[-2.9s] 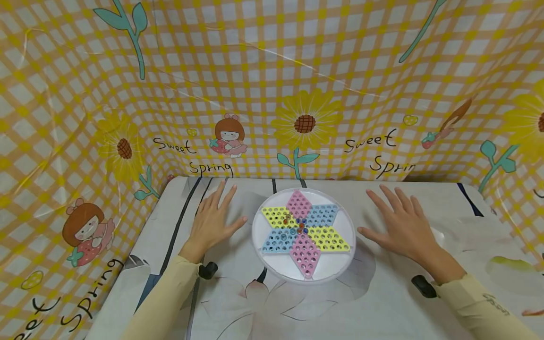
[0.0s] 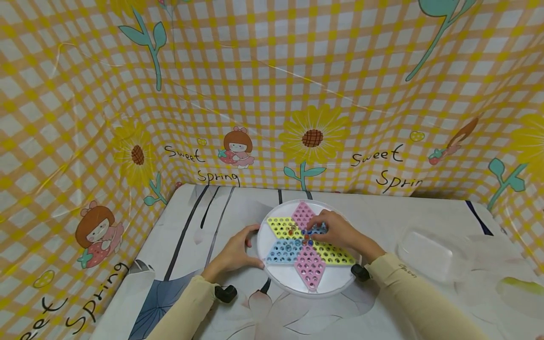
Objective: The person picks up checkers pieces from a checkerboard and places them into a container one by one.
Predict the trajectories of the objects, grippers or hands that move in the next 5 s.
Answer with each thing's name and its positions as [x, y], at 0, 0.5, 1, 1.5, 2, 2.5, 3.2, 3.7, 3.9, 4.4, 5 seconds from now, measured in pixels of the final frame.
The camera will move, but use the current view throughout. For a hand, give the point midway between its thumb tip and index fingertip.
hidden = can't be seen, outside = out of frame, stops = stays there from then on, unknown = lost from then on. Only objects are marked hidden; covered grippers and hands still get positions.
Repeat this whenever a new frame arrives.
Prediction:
blue glass marble: [309, 233] [308, 233] [310, 229] [312, 221] [314, 217] [328, 214] [368, 216] [396, 220] [405, 222] [410, 227] [403, 231]
right hand: [322, 233] [323, 232] [326, 229] [326, 222] [328, 218] [341, 215] [381, 216] [408, 218] [418, 222] [426, 227] [420, 234]

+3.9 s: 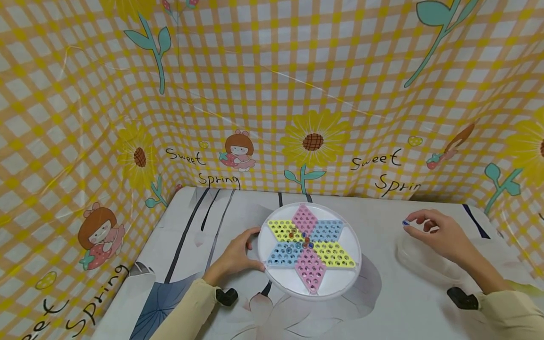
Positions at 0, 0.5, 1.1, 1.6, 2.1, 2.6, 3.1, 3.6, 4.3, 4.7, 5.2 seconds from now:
blue glass marble: [405, 223] [412, 229] [408, 235] [406, 237] [448, 270] stops
right hand: [417, 224] [424, 229] [419, 237] [418, 238] [417, 233] [417, 228] [407, 218] [395, 213] [370, 211] [357, 212] [347, 215]

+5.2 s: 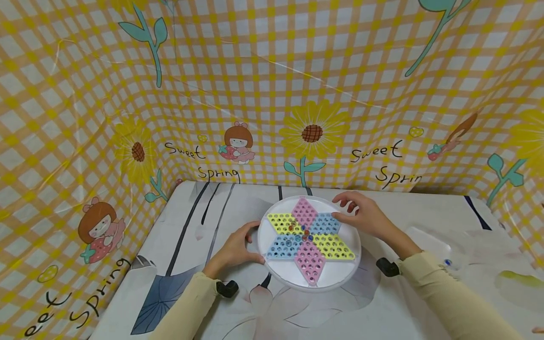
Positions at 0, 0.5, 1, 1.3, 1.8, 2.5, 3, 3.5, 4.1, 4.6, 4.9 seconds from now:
blue glass marble: [310, 238] [310, 238] [310, 238] [310, 238] [309, 237] [310, 237] [311, 235] [314, 224] [313, 214] [321, 212] [336, 212]
right hand: [346, 208] [334, 218] [327, 228] [324, 232] [324, 237] [324, 238] [326, 236] [329, 225] [328, 217] [336, 215] [350, 215]

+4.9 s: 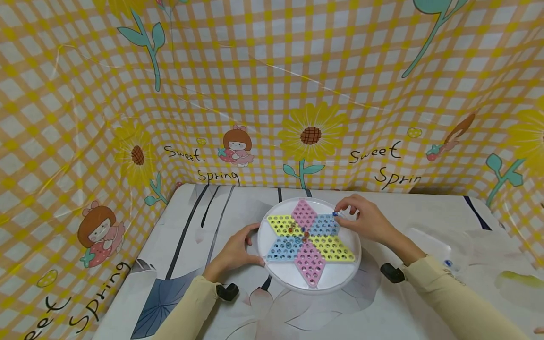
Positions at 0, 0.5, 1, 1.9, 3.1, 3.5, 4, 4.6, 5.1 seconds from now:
blue glass marble: [335, 213] [368, 217] [409, 221] [414, 229] [403, 239] stops
right hand: [349, 216] [380, 219] [421, 222] [424, 229] [421, 227] [420, 225] [411, 218] [401, 211] [393, 210]

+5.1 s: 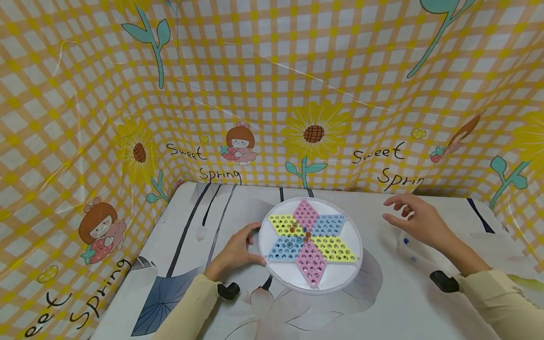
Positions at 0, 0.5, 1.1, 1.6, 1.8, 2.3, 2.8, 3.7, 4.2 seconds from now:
right hand: [396, 211] [377, 210] [353, 215] [340, 219] [335, 221] [325, 229] stops

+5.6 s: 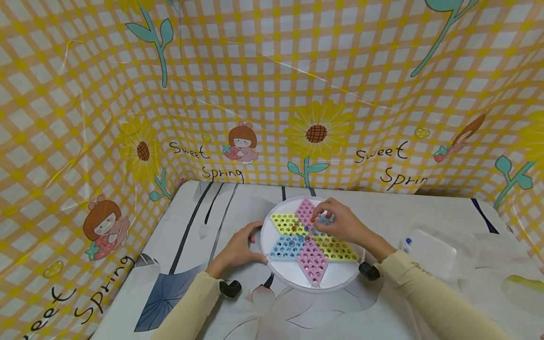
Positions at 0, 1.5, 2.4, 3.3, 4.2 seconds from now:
red glass marble: [313, 221] [391, 220] [414, 225] [417, 228] hidden
right hand: [328, 222] [403, 223] [425, 227] [427, 232] [429, 226]

